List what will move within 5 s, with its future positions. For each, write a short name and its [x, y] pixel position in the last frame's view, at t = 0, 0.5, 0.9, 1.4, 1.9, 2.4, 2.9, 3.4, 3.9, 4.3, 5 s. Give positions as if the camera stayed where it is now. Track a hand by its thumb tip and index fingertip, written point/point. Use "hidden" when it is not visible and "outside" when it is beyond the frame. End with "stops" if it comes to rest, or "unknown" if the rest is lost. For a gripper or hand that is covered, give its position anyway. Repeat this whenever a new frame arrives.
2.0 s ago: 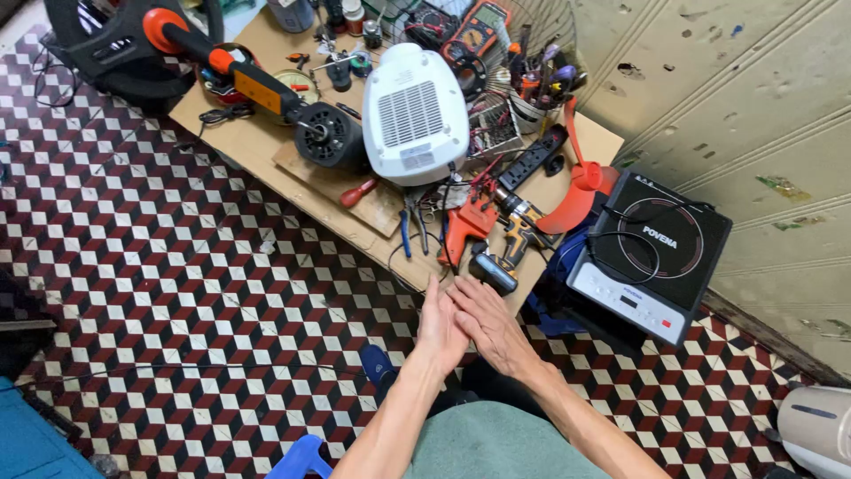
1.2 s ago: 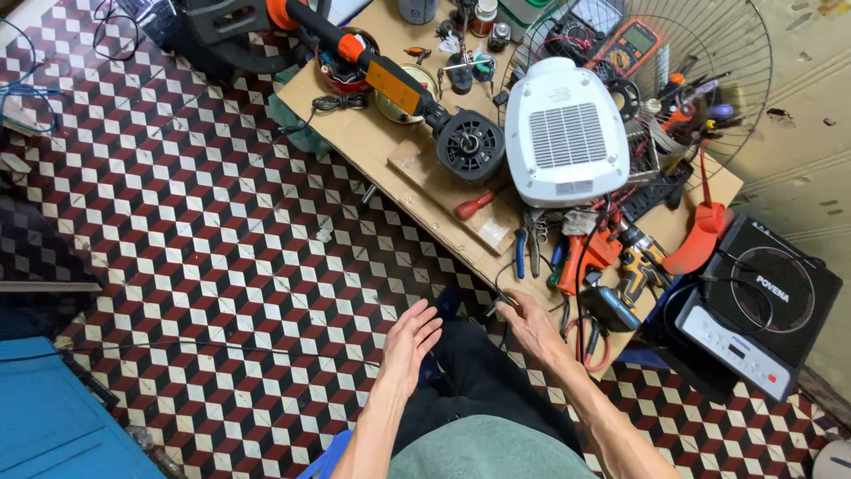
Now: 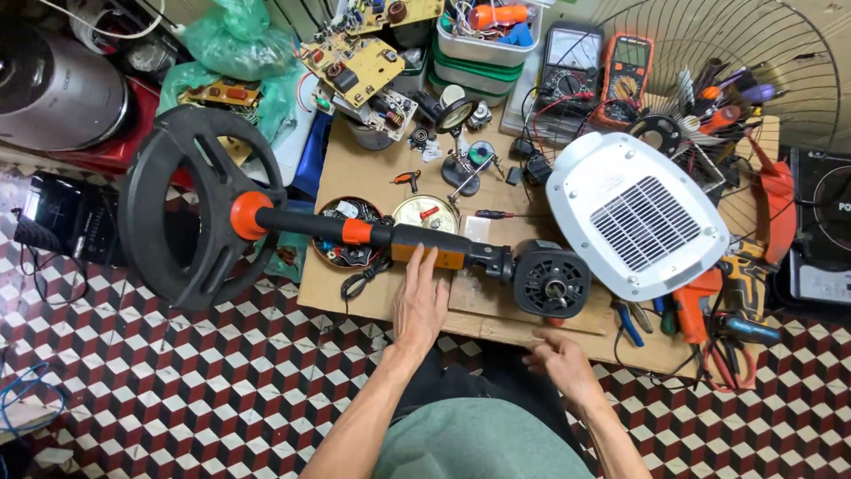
white appliance with vent grille: [636, 217] [636, 217] [636, 217] [636, 217] [636, 217] [631, 210] [615, 216] [669, 209] [717, 233] [707, 254] [784, 359]
left hand: [441, 285]/[430, 248] [467, 285]/[456, 237] [421, 283]/[419, 265] [518, 297]/[521, 268] [534, 226]/[531, 205] [597, 228]/[569, 203] [551, 199]/[544, 206] [621, 185]/[590, 178] [747, 241]/[659, 196] [747, 241]/[674, 206] [821, 366]/[751, 308]
right hand: [538, 346]/[533, 331] [464, 307]/[470, 293] [508, 334]/[505, 315] [611, 347]/[609, 335] [754, 270]/[741, 267] [692, 208]/[681, 202] [678, 204]/[658, 199] [742, 211]/[705, 213] [797, 254]/[748, 245] [802, 277]/[739, 263] outside/[805, 392]

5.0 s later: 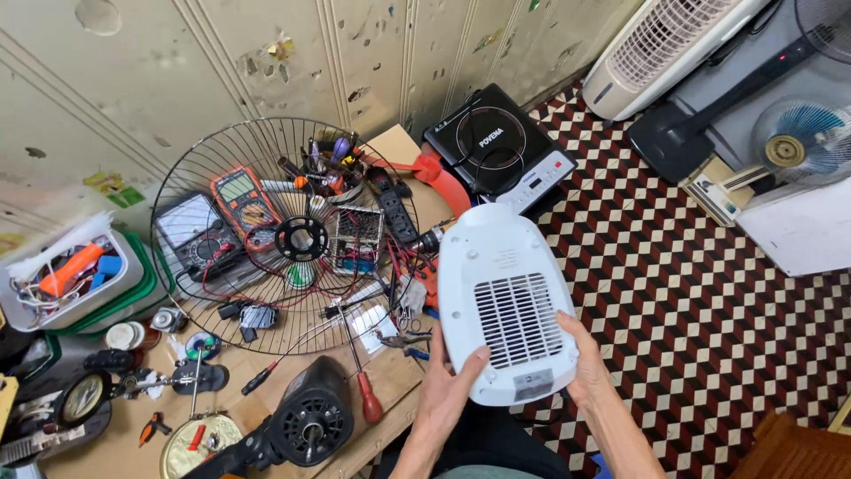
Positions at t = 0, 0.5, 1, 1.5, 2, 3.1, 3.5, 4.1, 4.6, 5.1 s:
white appliance with vent grille: [507, 306] [601, 174] [504, 107] [490, 101] [490, 114] stops
black and orange fan stand with motor: [246, 456] [246, 456] [246, 456] [246, 456] [246, 456] outside outside outside outside outside
left hand: [485, 351]/[444, 316] [489, 294]/[466, 291] [501, 281]/[480, 291] [508, 290]/[481, 303] [480, 349]/[461, 354] outside outside outside outside/[192, 472] outside/[193, 469]
right hand: [561, 316]/[537, 311] [649, 180]/[626, 177] [533, 98]/[521, 108] [515, 83]/[503, 92] [551, 66]/[537, 75] [351, 447]/[296, 400] [324, 444]/[265, 378] [318, 436]/[257, 363] [332, 427]/[273, 363] [330, 438]/[275, 370]

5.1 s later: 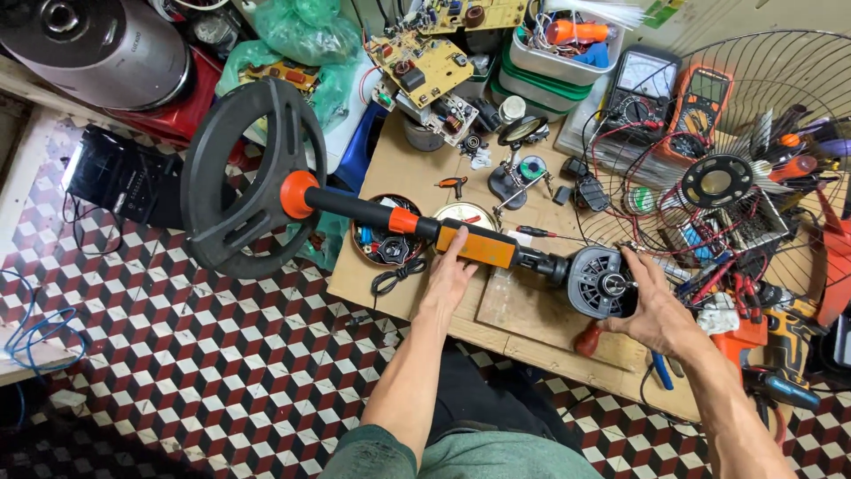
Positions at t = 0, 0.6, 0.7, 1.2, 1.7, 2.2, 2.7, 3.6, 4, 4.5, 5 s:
black and orange fan stand with motor: [403, 222] [411, 227] [416, 226] [429, 227] [444, 227] [449, 228] [455, 229] [468, 221] [468, 221] [466, 221] [440, 218]
yellow and black cordless drill: [790, 319] [790, 319] [790, 319] [790, 319] [790, 319] [790, 319] [790, 319] [788, 325] [803, 348] outside outside
left hand: [463, 235]/[463, 228] [468, 236]/[466, 234] [470, 236]/[466, 236] [517, 280]/[504, 280] [593, 336]/[618, 249] [595, 329]/[634, 252] [606, 327]/[609, 246] [637, 322]/[581, 271] [635, 317]/[580, 267] [635, 312]/[584, 266] [620, 308]/[563, 260]
right hand: [600, 328]/[628, 246] [601, 336]/[636, 260] [602, 339]/[637, 261] [596, 342]/[637, 262] [601, 348]/[661, 302] [614, 345]/[655, 296] [642, 359]/[680, 325] [770, 356]/[789, 352] [763, 365]/[758, 364] [821, 438]/[825, 426] outside

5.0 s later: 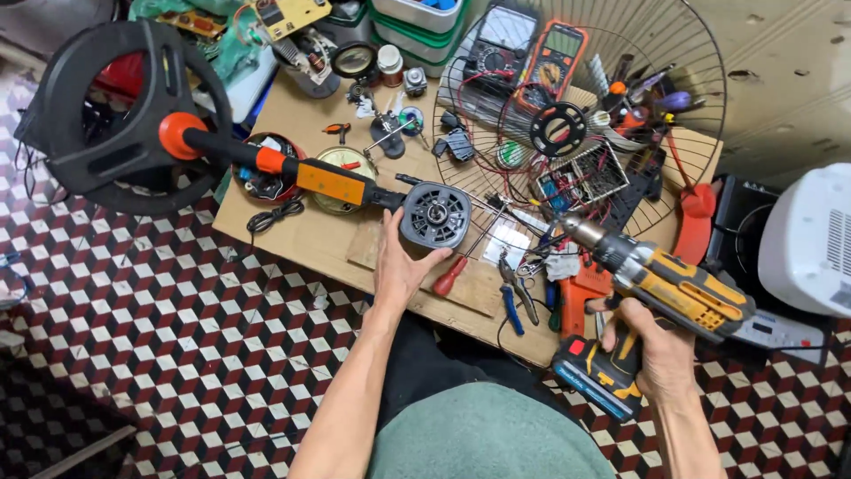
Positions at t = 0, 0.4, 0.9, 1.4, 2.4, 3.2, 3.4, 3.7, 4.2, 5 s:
yellow and black cordless drill: [661, 297] [587, 237] [526, 187] [523, 187] [481, 169] [445, 159] [443, 152] [448, 143] [456, 143] [586, 260]
left hand: [448, 254]/[397, 207] [450, 251]/[391, 206] [449, 253]/[390, 209] [451, 251]/[392, 209] [449, 252]/[392, 209] [441, 234]/[389, 198] [444, 217]/[418, 184] [445, 212]/[427, 193] [440, 203]/[426, 196] [431, 191]/[424, 190]
right hand: [625, 298]/[624, 284] [555, 266]/[559, 244] [502, 218]/[501, 189] [498, 219]/[496, 192] [490, 194]/[496, 177] [461, 194]/[468, 165] [451, 194]/[463, 163] [452, 187]/[474, 163] [453, 190]/[469, 155] [550, 281]/[559, 260]

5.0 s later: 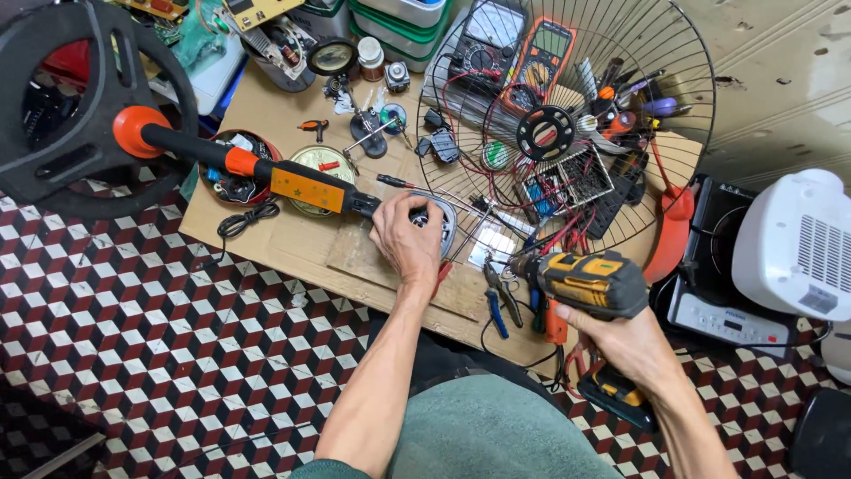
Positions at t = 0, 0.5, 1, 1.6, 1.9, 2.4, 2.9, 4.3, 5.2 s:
yellow and black cordless drill: [593, 289] [577, 317] [549, 309] [518, 333] [529, 364] [498, 332] [496, 329] [488, 293] [461, 263]
left hand: [430, 205]/[423, 204] [428, 199]/[426, 199] [344, 246]/[343, 245] [334, 164]/[333, 165] [390, 235]/[390, 191] [426, 295]/[430, 211] [427, 294]/[430, 208] [430, 295]/[432, 207] [437, 289]/[436, 214]
right hand: [557, 309]/[565, 285] [548, 333]/[556, 313] [524, 334]/[532, 312] [486, 347]/[502, 323] [486, 379]/[504, 355] [455, 345]/[477, 324] [454, 343]/[475, 322] [452, 315]/[473, 286] [431, 292]/[462, 264]

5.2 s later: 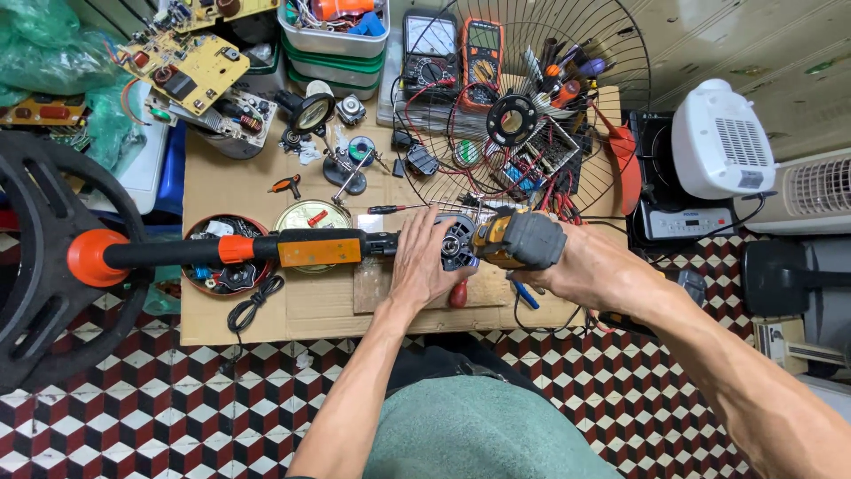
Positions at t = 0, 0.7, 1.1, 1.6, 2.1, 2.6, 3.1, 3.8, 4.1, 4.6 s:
yellow and black cordless drill: [524, 242] [527, 241] [533, 245] [604, 267] [595, 292] [556, 292] [552, 290] [526, 279] [510, 276] [517, 274]
left hand: [473, 278]/[445, 211] [463, 254]/[459, 236] [463, 252]/[459, 236] [443, 235]/[436, 228] [358, 213]/[349, 197] [455, 286]/[431, 211] [455, 287]/[429, 211] [456, 289]/[431, 214] [454, 290]/[431, 213] [459, 282]/[444, 257]
right hand: [511, 279]/[521, 243] [511, 278]/[516, 242] [520, 284]/[523, 252] [563, 292]/[572, 276] [560, 317]/[565, 301] [527, 323]/[530, 290] [525, 323]/[530, 291] [517, 312]/[528, 289] [498, 310]/[511, 271] [501, 308]/[511, 280]

